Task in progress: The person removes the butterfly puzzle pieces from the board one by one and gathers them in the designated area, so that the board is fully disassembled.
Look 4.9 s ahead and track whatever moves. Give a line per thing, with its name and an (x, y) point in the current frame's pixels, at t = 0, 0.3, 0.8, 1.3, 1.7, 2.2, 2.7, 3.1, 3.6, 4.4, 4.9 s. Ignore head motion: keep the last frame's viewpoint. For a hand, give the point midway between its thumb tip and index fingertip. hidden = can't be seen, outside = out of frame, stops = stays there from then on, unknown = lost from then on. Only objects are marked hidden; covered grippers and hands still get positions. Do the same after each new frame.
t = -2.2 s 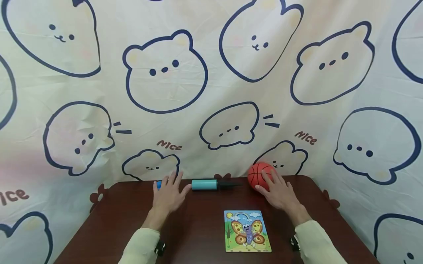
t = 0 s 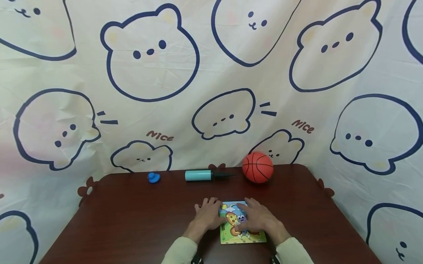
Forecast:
puzzle corner piece with yellow sun: (225, 208) (226, 207) (226, 206) (226, 206) (225, 205) (211, 204) (193, 204) (182, 204) (170, 205) (167, 207) (166, 207)
left hand: (221, 211) (221, 212) (221, 210) (222, 208) (219, 204) (205, 201) (188, 200) (176, 201) (163, 203) (161, 202) (184, 203)
right hand: (231, 216) (231, 216) (231, 216) (231, 216) (231, 215) (233, 215) (237, 216) (239, 217) (244, 218) stops

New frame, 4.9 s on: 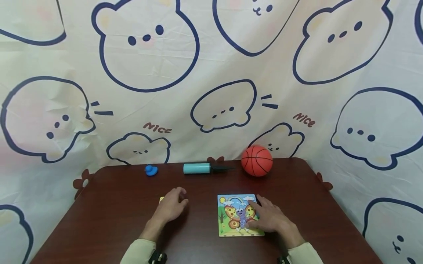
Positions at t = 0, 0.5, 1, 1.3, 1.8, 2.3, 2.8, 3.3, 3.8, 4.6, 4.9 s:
blue puzzle piece with rainbow arc: (236, 200) (236, 200) (236, 200) (236, 200) (236, 200) (236, 200) (236, 199) (235, 199) (228, 198) (211, 197) (199, 198)
left hand: (182, 197) (198, 199) (209, 201) (214, 202) (224, 204) (228, 205) (228, 204) (228, 200) (220, 196) (203, 193) (192, 194)

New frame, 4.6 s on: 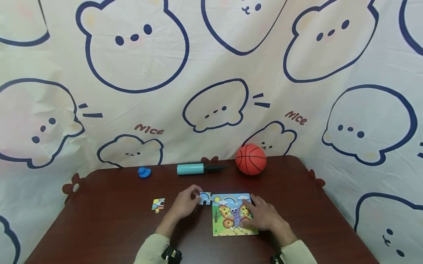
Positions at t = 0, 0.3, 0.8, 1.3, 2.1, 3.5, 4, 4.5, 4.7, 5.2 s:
blue puzzle piece with rainbow arc: (205, 198) (193, 199) (181, 199) (176, 201) hidden (176, 202) stops
left hand: (197, 194) (186, 195) (172, 197) (168, 198) (193, 196) (233, 207) stops

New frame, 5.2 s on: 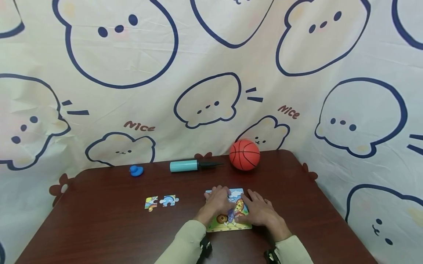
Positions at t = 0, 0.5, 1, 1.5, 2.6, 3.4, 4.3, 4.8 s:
puzzle corner piece with cloud: (236, 194) (228, 194) (215, 195) (199, 194) (187, 198) stops
left hand: (229, 201) (222, 199) (213, 197) (193, 195) (181, 197) (204, 203) (210, 211) (210, 211)
right hand: (235, 207) (234, 206) (234, 206) (234, 207) (234, 206) (229, 208) (225, 217) (225, 218)

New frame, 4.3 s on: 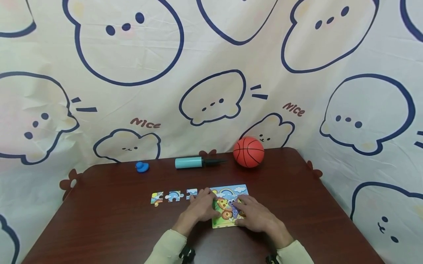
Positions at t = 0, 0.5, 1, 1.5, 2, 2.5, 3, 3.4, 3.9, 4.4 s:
green puzzle piece with yellow wing: (220, 205) (220, 204) (221, 204) (218, 202) (204, 205) (183, 209) (165, 210) (157, 211) stops
left hand: (215, 207) (215, 207) (213, 203) (210, 200) (198, 201) (176, 206) (157, 207) (148, 210) (146, 211) (147, 208)

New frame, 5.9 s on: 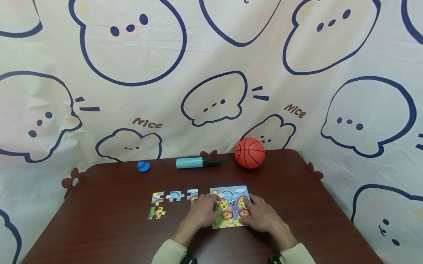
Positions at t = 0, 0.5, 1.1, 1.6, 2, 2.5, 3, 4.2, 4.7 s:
puzzle piece with purple butterfly body: (233, 205) (233, 205) (233, 204) (233, 204) (232, 203) (218, 203) (198, 207) (174, 212) (176, 213)
left hand: (218, 207) (225, 206) (225, 207) (225, 206) (223, 200) (211, 194) (191, 200) (167, 207) (174, 199)

